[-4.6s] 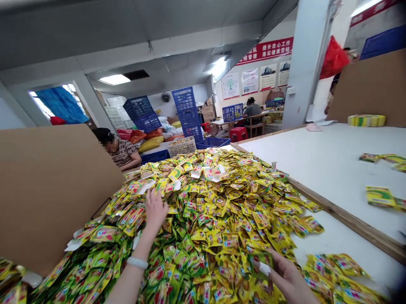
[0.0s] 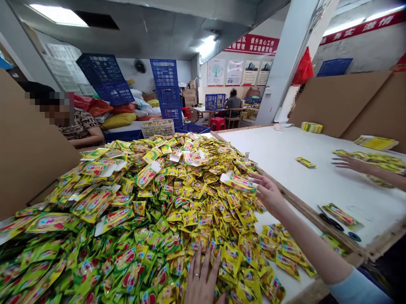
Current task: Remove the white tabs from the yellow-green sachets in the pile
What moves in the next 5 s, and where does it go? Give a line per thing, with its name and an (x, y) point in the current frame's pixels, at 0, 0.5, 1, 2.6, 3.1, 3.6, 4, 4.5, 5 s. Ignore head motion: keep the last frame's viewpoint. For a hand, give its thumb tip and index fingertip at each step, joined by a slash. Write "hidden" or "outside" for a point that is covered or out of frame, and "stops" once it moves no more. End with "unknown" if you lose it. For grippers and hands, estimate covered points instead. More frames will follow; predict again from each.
small yellow carton: (240, 182) (192, 207) (192, 207) (205, 255) (211, 287) (229, 267) (310, 188) (330, 182) (330, 182)
bunch of yellow and green sachets: hidden (178, 246) (180, 250) (209, 236) hidden hidden hidden hidden hidden
bunch of yellow and green sachets: hidden hidden hidden hidden hidden hidden hidden (181, 228) (188, 238)
left hand: (215, 288)/(220, 256) (169, 274)/(176, 254) (167, 257)/(169, 247) (223, 268)/(214, 257) outside/(224, 265) (235, 295)/(219, 236) (162, 234)/(163, 225) (163, 235)/(164, 226) (186, 244)/(184, 233)
right hand: (254, 184)/(249, 174) (190, 252)/(178, 241) (188, 248)/(187, 257) (217, 240)/(210, 246) (229, 282)/(223, 295) (251, 245)/(243, 247) (230, 208)/(223, 200) (199, 218)/(191, 221) (188, 238)/(184, 226)

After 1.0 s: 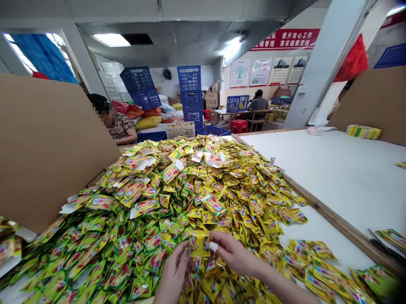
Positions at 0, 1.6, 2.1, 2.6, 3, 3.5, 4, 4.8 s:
small yellow carton: (214, 205) (228, 252) (233, 283) (250, 271) (357, 202) (388, 198) stops
small yellow carton: hidden hidden hidden hidden (145, 193) (145, 193) (145, 193) (135, 193)
bunch of yellow and green sachets: (200, 244) (231, 235) hidden hidden hidden hidden hidden hidden
bunch of yellow and green sachets: hidden hidden hidden hidden hidden (202, 224) (209, 234) (230, 240)
left hand: (189, 248)/(190, 240) (244, 269)/(234, 257) outside/(244, 268) (257, 300)/(240, 238) (184, 227)/(184, 219) (186, 228)/(186, 220) (207, 240)/(204, 229) (150, 209)/(151, 201)
right hand: (209, 243)/(208, 252) (240, 240)/(233, 245) (252, 283)/(245, 294) (277, 254)/(267, 255) (252, 213)/(244, 203) (220, 218)/(212, 219) (210, 233)/(206, 222) (228, 230)/(227, 236)

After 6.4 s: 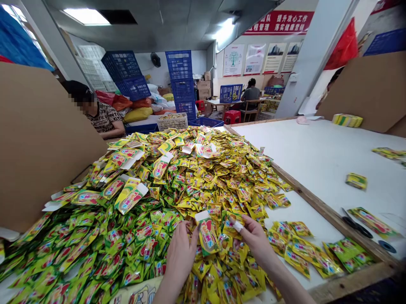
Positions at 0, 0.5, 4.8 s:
small yellow carton: (207, 234) (196, 219) hidden
bunch of yellow and green sachets: (232, 226) (233, 217) hidden
left hand: (200, 230)/(196, 230) (199, 225)/(195, 213) unknown
right hand: (230, 226)/(230, 226) (235, 215)/(233, 212) (242, 173)/(251, 166)

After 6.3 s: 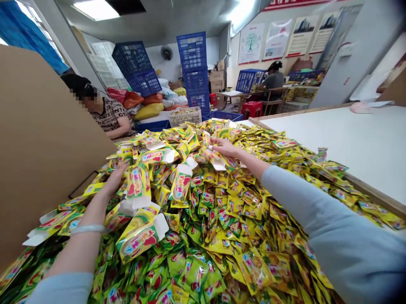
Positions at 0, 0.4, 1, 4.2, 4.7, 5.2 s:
right hand: (210, 148)/(210, 140) (206, 171)/(205, 158) (308, 266)/(279, 244) unknown

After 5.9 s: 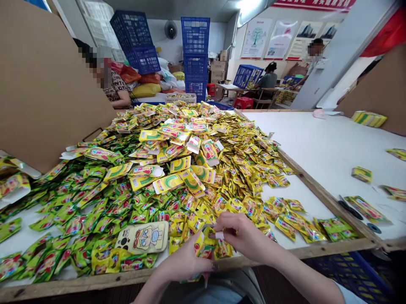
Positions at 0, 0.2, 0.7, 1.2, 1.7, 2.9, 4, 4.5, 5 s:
small yellow carton: (204, 247) (202, 252) (293, 207) (381, 163) (381, 163) hidden hidden hidden hidden
small yellow carton: (192, 182) (192, 182) (192, 182) (192, 182) (192, 182) (194, 182) (205, 245) (208, 255) (322, 166)
bunch of yellow and green sachets: hidden hidden hidden (205, 212) (199, 207) (243, 203) (216, 232) hidden hidden
left hand: (209, 267)/(214, 247) (211, 275)/(218, 245) (176, 215)/(178, 206) (169, 204)/(171, 201) (192, 217)/(194, 212) (188, 189)/(206, 180) (216, 269)/(215, 242) (219, 276)/(222, 250) (166, 212)/(169, 206)
right hand: (221, 234)/(213, 242) (224, 250)/(213, 262) unknown

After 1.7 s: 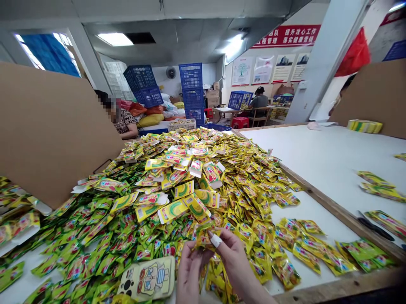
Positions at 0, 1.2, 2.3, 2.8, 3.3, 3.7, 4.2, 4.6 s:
small yellow carton: (198, 208) (199, 208) (213, 282) (214, 292) (317, 184) (370, 174) stops
bunch of yellow and green sachets: (205, 236) (250, 228) (224, 265) hidden hidden hidden hidden hidden
bunch of yellow and green sachets: hidden hidden hidden hidden hidden (189, 243) (195, 252) (208, 239)
left hand: (199, 249)/(201, 243) (193, 215)/(210, 205) outside/(226, 280) outside/(235, 289) (171, 244)/(175, 237) (164, 241)/(164, 241) (191, 237)/(193, 235) (204, 234)/(204, 231)
right hand: (212, 236)/(209, 236) (245, 235)/(241, 229) (237, 267)/(214, 272) (237, 283)/outside (323, 200)/(316, 191) (192, 262)/(188, 254) (213, 245)/(209, 248) (210, 245)/(206, 228)

